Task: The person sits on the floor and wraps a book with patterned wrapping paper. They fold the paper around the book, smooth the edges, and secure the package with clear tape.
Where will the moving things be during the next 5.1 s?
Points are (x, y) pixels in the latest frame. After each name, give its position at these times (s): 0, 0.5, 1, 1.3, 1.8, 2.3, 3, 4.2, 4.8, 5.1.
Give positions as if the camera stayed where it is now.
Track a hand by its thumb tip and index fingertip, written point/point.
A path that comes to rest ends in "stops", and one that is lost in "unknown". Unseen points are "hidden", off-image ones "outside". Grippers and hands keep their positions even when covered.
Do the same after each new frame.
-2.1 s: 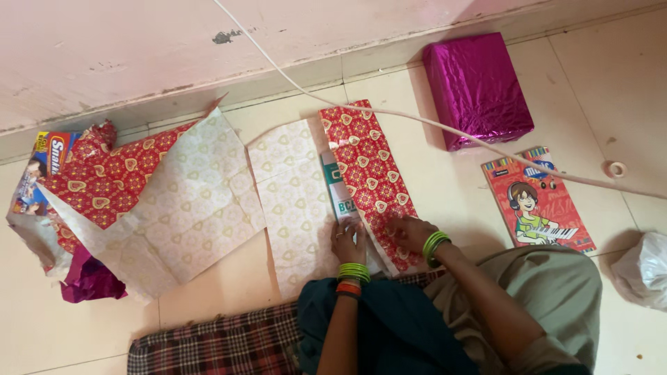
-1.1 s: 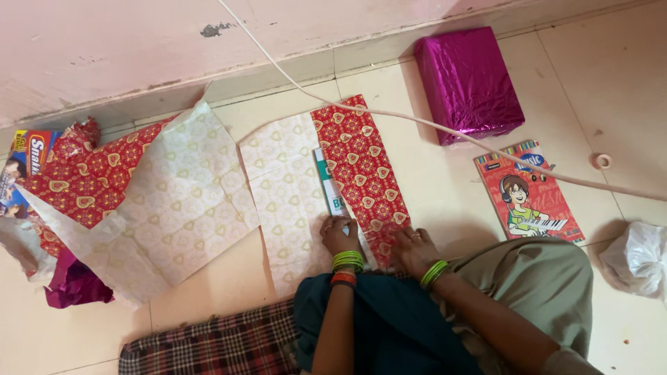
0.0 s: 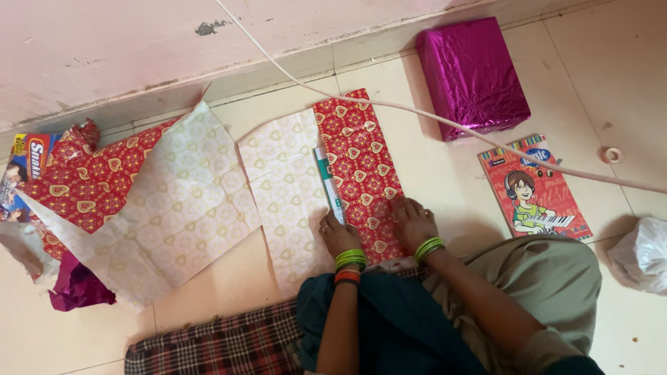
red heart-patterned wrapping paper: (331, 185) (329, 184) (331, 186) (330, 186) (329, 185) (329, 187) (331, 190) (328, 188) (354, 176) (352, 176)
left hand: (348, 226)/(331, 210) (347, 227)/(338, 203) (349, 229)/(344, 207) (348, 230)/(344, 208) (345, 226)/(342, 207) (344, 227)/(341, 205) (346, 227)/(340, 204) (287, 227)/(274, 230) (364, 203)/(349, 175) (374, 197)/(358, 183)
right hand: (395, 229)/(394, 200) (367, 221)/(367, 191) (354, 166)/(358, 141) (350, 145)/(355, 121) (343, 125)/(355, 99) (374, 199)/(385, 172) (355, 237)/(349, 211) (356, 239)/(348, 222) (379, 247)/(368, 223) (381, 245)/(381, 228)

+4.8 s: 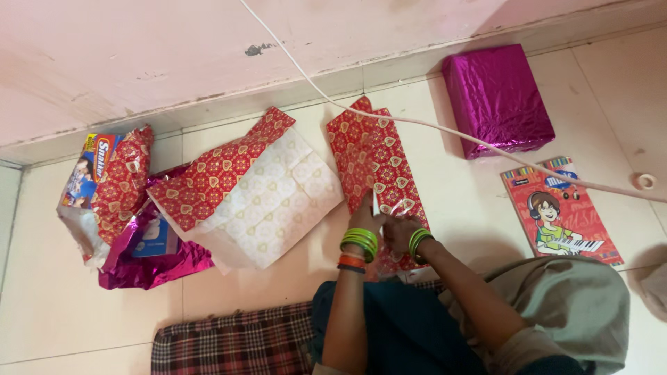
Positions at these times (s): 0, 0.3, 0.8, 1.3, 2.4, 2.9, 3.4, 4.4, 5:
red heart-patterned wrapping paper: (377, 187) (375, 188) (376, 188) (377, 190) (377, 192) (380, 186) (381, 184) (384, 176) (385, 177)
left hand: (385, 213)/(373, 185) (395, 209)/(381, 195) (362, 229)/(351, 213) (366, 229)/(354, 212) (369, 234)/(354, 211) (366, 229)/(355, 207) (369, 226)/(356, 202) (368, 218)/(356, 194) (368, 217)/(355, 194)
right hand: (398, 259)/(388, 235) (400, 258)/(401, 241) (398, 233)/(399, 222) (407, 206)/(408, 204) (415, 214)/(420, 198) (379, 260)/(369, 246) (383, 267)/(380, 260) (367, 263)/(361, 255) (367, 269)/(359, 260)

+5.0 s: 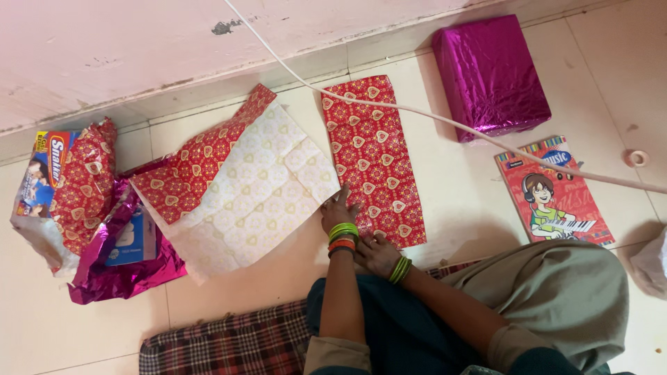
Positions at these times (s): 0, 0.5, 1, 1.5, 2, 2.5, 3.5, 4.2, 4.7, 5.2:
red heart-patterned wrapping paper: (374, 164) (372, 164) (370, 166) (374, 179) (378, 182) stops
left hand: (359, 205)/(344, 183) (359, 206)/(345, 183) (358, 206)/(343, 182) (364, 220)/(350, 195) (356, 222)/(351, 201) (368, 224)/(353, 199) (354, 224)/(352, 203) (372, 226)/(353, 200) stops
right hand: (360, 261)/(352, 252) (386, 240)/(380, 222) (391, 220)/(393, 199) (389, 231)/(393, 202) (350, 198)/(347, 176) (334, 162)/(334, 140) (324, 135)/(329, 113) (366, 155)/(372, 130) (370, 120)/(379, 97) (373, 145)/(377, 114)

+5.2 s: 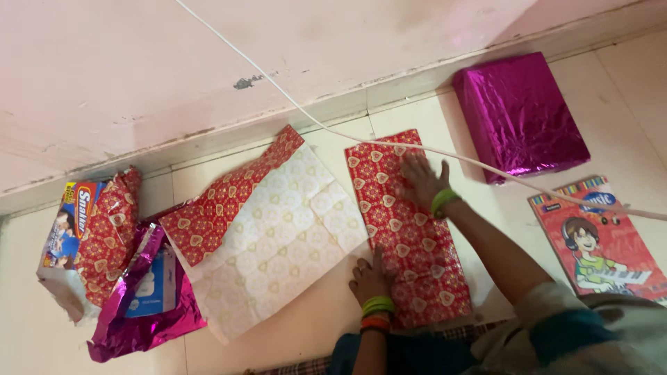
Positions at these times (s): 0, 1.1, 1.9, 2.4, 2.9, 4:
red heart-patterned wrapping paper: (405, 228) (403, 230) (403, 224) (404, 224) (402, 217) (400, 214)
left hand: (395, 273)/(377, 247) (382, 295)/(388, 292) (386, 310)/(394, 297) (390, 309)/(394, 291) (391, 298)/(387, 281) (384, 275)/(376, 278)
right hand: (397, 190)/(401, 158) (452, 275)/(469, 259) (458, 271)/(455, 269) (460, 274)/(454, 264) (463, 272)/(448, 257) (448, 259)/(456, 254)

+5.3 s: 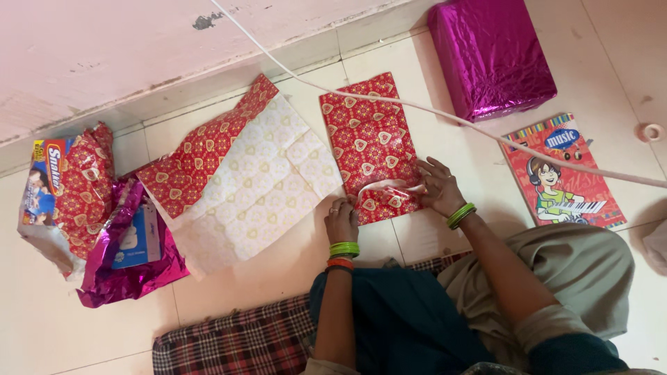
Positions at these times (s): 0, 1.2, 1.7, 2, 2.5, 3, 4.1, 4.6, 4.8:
left hand: (356, 212)/(353, 204) (359, 204)/(352, 200) (352, 201)/(349, 201) (358, 200)/(347, 189) (401, 229)/(398, 199) (401, 226)/(397, 196) (393, 205)/(389, 167) (390, 187)/(382, 176) (387, 186)/(380, 179)
right hand: (421, 202)/(423, 189) (414, 189)/(417, 176) (416, 187)/(419, 180) (415, 186)/(416, 176) (412, 186)/(416, 175) (409, 185)/(411, 174) (415, 191)/(422, 184) (411, 183)/(420, 180) (413, 185)/(415, 177)

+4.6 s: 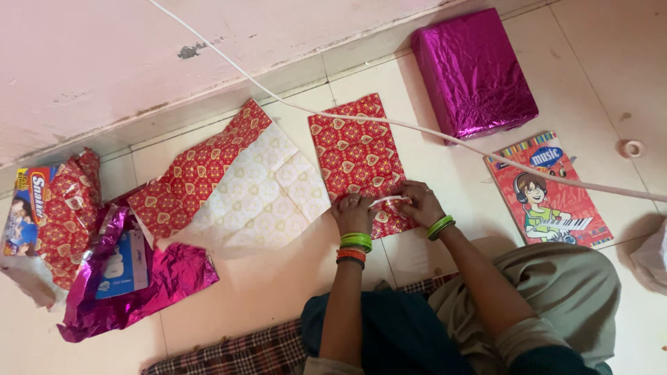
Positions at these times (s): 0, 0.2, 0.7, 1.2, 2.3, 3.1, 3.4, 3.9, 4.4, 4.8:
left hand: (378, 212)/(370, 201) (375, 211)/(368, 203) (370, 206)/(368, 203) (373, 205)/(368, 200) (391, 235)/(377, 210) (380, 231)/(372, 211) (376, 229)/(379, 211) (385, 232)/(381, 211) stops
right hand: (399, 207)/(407, 203) (400, 210)/(402, 201) (397, 208)/(401, 199) (395, 207)/(399, 198) (392, 202)/(396, 196) (391, 200)/(398, 195) (391, 200)/(397, 195) (390, 197)/(390, 189) (378, 189)/(381, 185) (379, 184)/(385, 184)

